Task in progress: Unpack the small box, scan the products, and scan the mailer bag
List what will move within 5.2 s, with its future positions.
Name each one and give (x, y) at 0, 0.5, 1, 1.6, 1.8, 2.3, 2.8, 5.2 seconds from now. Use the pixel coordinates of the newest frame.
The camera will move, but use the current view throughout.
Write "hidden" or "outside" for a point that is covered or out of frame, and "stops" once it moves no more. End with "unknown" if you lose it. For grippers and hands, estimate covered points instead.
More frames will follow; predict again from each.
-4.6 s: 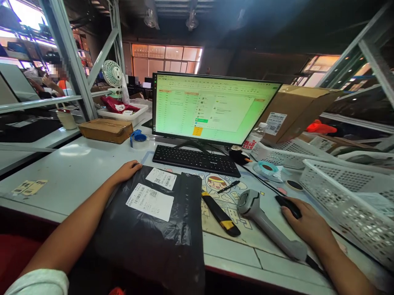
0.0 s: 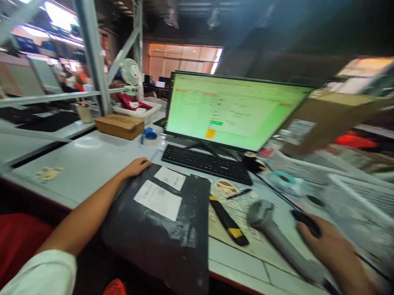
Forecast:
black computer mouse: (306, 223) (308, 224) (308, 224) (309, 224) (309, 224) (309, 224) (309, 225) (320, 231)

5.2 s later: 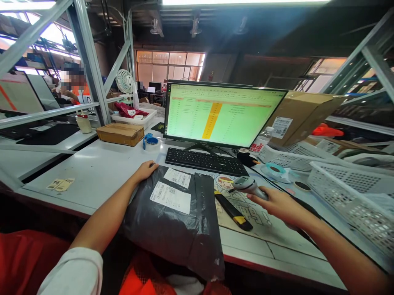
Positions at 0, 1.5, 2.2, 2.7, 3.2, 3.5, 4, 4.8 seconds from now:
black computer mouse: (306, 208) (297, 204) (296, 205) (294, 205) (294, 206) (294, 205) (301, 205) (300, 206)

